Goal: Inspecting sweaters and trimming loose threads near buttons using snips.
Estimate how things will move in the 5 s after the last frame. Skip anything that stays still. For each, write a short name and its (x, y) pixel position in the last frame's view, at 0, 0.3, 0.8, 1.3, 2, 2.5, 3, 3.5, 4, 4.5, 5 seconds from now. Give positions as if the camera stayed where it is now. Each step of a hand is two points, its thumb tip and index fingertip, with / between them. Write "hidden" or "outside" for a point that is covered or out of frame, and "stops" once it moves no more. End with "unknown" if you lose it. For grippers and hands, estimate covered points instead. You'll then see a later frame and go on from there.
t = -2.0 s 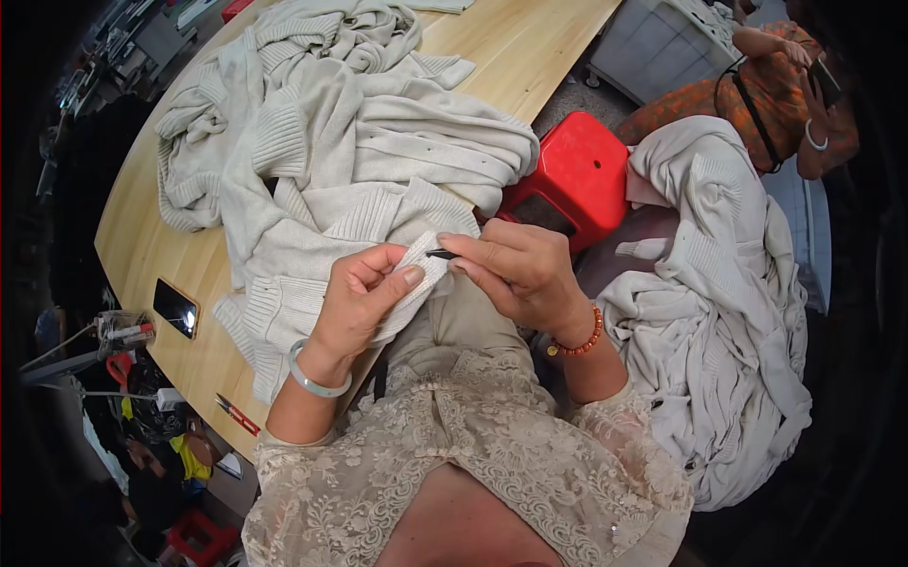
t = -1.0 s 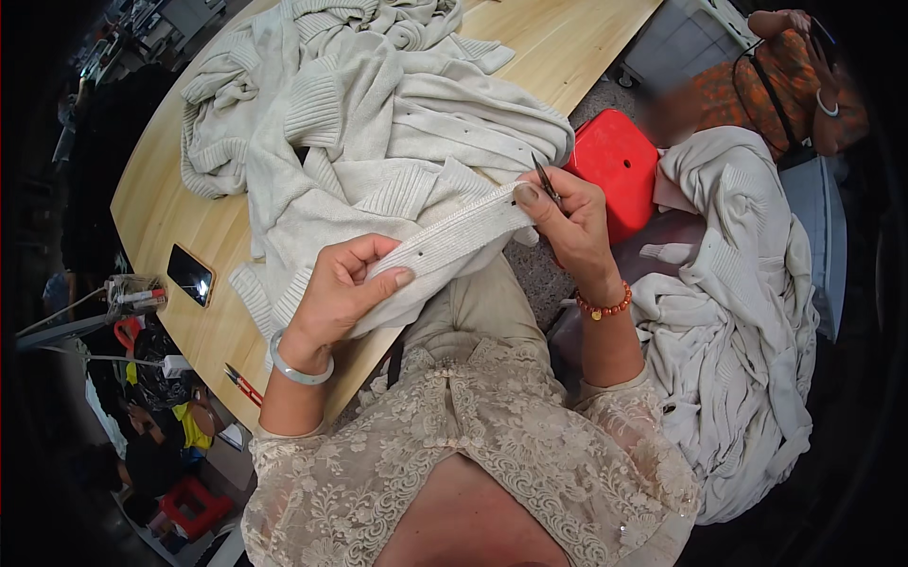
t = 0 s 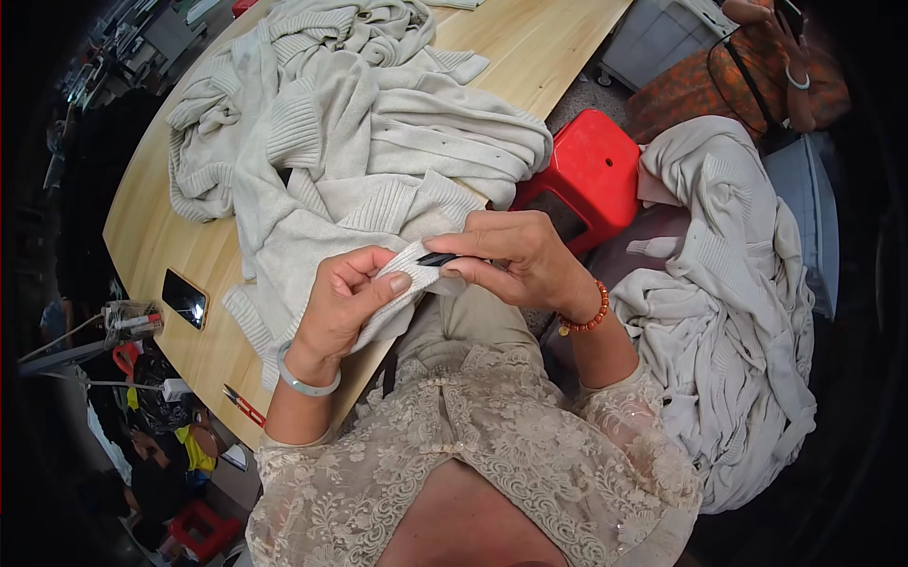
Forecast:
black thread snips: (443, 259) (454, 248) (449, 259) (451, 258) (460, 210) (480, 246) (488, 232) (440, 276) (447, 268) (477, 243) (486, 209)
cream knit buttoned sweater: (328, 214) (329, 213) (331, 212) (332, 214) (345, 169) (356, 190) (323, 227) (326, 220) (326, 222) (324, 218) (320, 225)
left hand: (403, 281)/(411, 269) (403, 279)/(414, 266) (407, 280)/(417, 267) (412, 281)/(420, 266) (405, 275)/(406, 270) (381, 298)/(379, 273) (389, 300)/(401, 288) (394, 295)/(407, 279) (398, 290)/(412, 274) (404, 287)/(417, 276) (377, 299)/(383, 273)
right hand: (456, 269)/(434, 241) (461, 265)/(442, 236) (461, 266)/(443, 242) (462, 268)/(447, 242) (440, 233)/(435, 206) (458, 259)/(461, 245) (470, 238)/(461, 217) (451, 291)/(436, 257) (456, 282)/(441, 250) (461, 262)/(456, 219) (459, 221)/(462, 240)

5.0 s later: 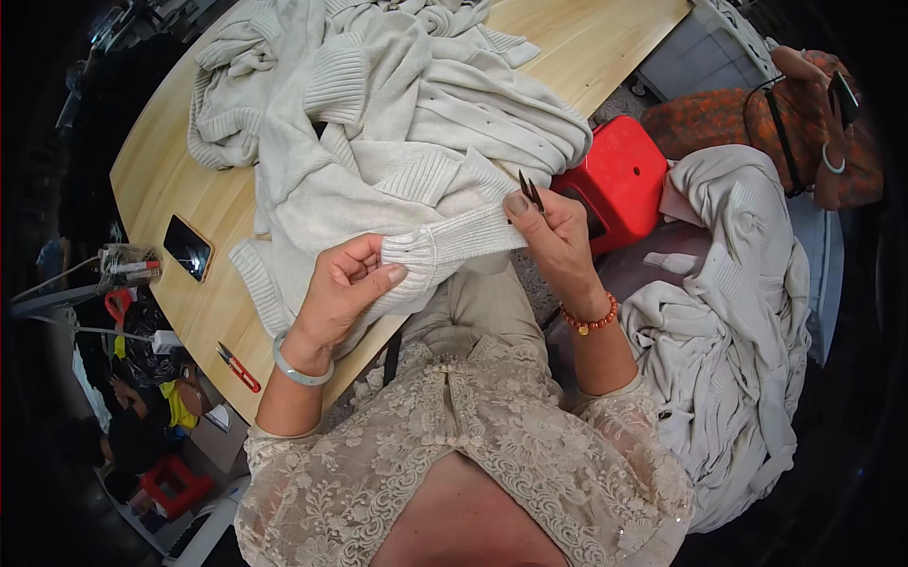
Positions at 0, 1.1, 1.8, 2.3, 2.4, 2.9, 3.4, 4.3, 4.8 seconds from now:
black thread snips: (533, 196) (494, 242) (480, 247) (400, 235) (395, 241) (389, 271) (397, 288) (401, 277) (404, 270)
cream knit buttoned sweater: (355, 184) (350, 194) (327, 200) (315, 200) (315, 201) (324, 195) stops
left hand: (403, 271)/(413, 245) (400, 285)/(411, 265) (279, 225)/(271, 204) (298, 254)/(278, 217) (302, 255)/(275, 217) (318, 263)/(314, 233) (335, 275)/(330, 239) (351, 269)/(341, 238) (358, 263)/(350, 236)
right hand: (506, 203)/(503, 223) (468, 268)/(465, 223) (473, 248)/(485, 233) (381, 250)/(371, 216) (377, 261)/(371, 218) (386, 285)/(375, 247) (393, 306)/(395, 269) (397, 293)/(412, 275) (402, 285)/(429, 277)

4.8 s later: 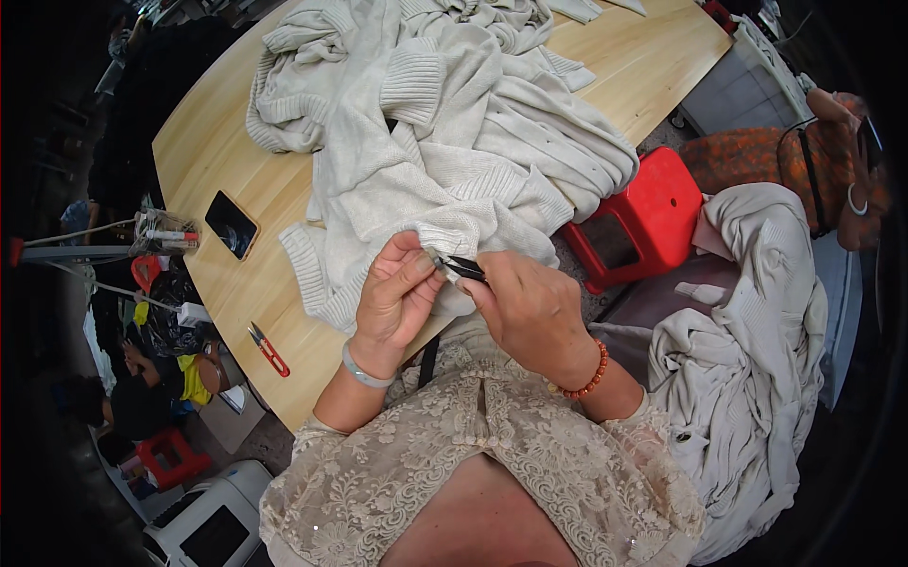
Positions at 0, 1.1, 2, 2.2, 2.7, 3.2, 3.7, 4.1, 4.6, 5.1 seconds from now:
black thread snips: (468, 269) (471, 274) (476, 277) (472, 277) (491, 286) (487, 303) (498, 268) (499, 217) (503, 226) (503, 224)
left hand: (419, 259)/(415, 232) (427, 263)/(427, 235) (430, 265)/(431, 238) (430, 265)/(431, 238) (431, 260)/(433, 235) (430, 255)/(432, 232) (410, 250)/(419, 218) (343, 184)/(346, 162) (417, 242)/(422, 233) (408, 228)/(423, 215)
right hand: (465, 284)/(491, 278) (474, 290)/(488, 277) (476, 294)/(492, 276) (476, 295)/(490, 276) (489, 287)/(467, 257) (491, 311)/(471, 296) (464, 304)/(472, 233) (471, 224)/(477, 221) (472, 232)/(472, 227) (472, 232)/(470, 226)

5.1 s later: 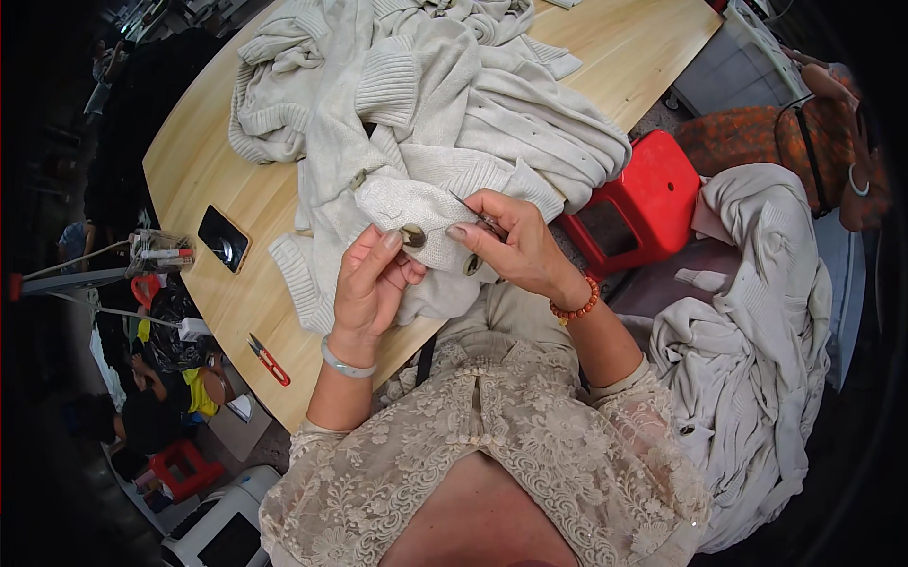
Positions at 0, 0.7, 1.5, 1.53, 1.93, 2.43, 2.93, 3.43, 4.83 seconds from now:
black thread snips: (488, 224) (489, 224) (476, 237) (473, 239) (467, 245) (464, 253) (466, 254) (462, 252) (470, 193)
left hand: (391, 234)/(407, 219) (403, 235)/(411, 215) (426, 247)/(421, 224) (427, 247)/(422, 224) (432, 252)/(423, 232) (434, 251)/(426, 232) (438, 253)/(434, 232) (441, 253)/(435, 230) (354, 225)/(335, 201)
right hand: (456, 234)/(455, 227) (462, 242)/(451, 242) (481, 252)/(467, 203) (475, 256)/(461, 206) (472, 264)/(460, 213) (474, 273)/(455, 221) (477, 271)/(459, 227) (471, 268)/(461, 232) (437, 203)/(446, 209)

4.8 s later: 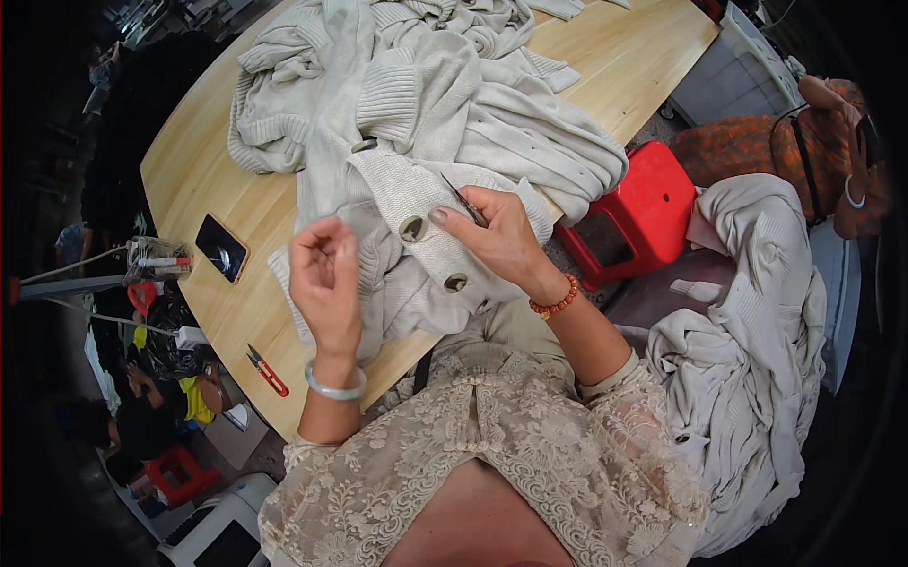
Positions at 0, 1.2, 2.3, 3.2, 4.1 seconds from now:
black thread snips: (470, 208) (492, 212) (489, 263) stops
left hand: (353, 239)/(335, 215) (418, 248)/(413, 230) (433, 266)/(437, 244) (437, 258)/(438, 241) (437, 259)/(441, 240)
right hand: (436, 218)/(445, 224) (470, 223)/(476, 185) (482, 282)/(487, 246) (490, 280)/(497, 246) (489, 283)/(496, 247)

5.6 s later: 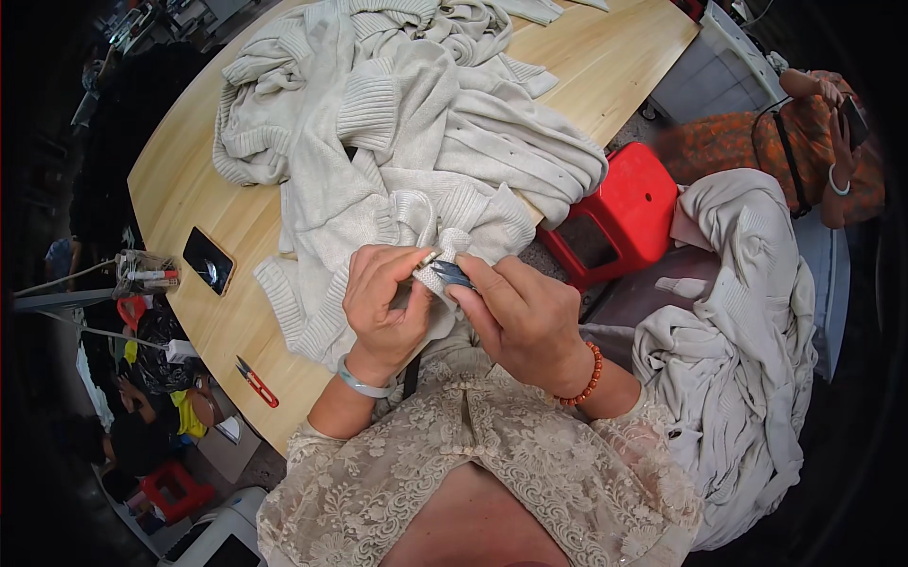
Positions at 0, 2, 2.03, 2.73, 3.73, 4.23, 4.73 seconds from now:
black thread snips: (455, 275) (456, 261) (461, 259) (448, 262) (471, 245) (546, 267) (624, 559)
left hand: (422, 276)/(426, 252) (400, 265)/(396, 247) (401, 267)/(399, 248) (415, 272)/(419, 253) (439, 259)/(448, 251) (412, 253)/(422, 240) (394, 271)/(395, 249)
right hand: (459, 292)/(464, 258) (443, 278)/(442, 250) (446, 277)/(444, 247) (447, 278)/(448, 245) (474, 251)/(468, 231) (549, 279)/(507, 301) outside

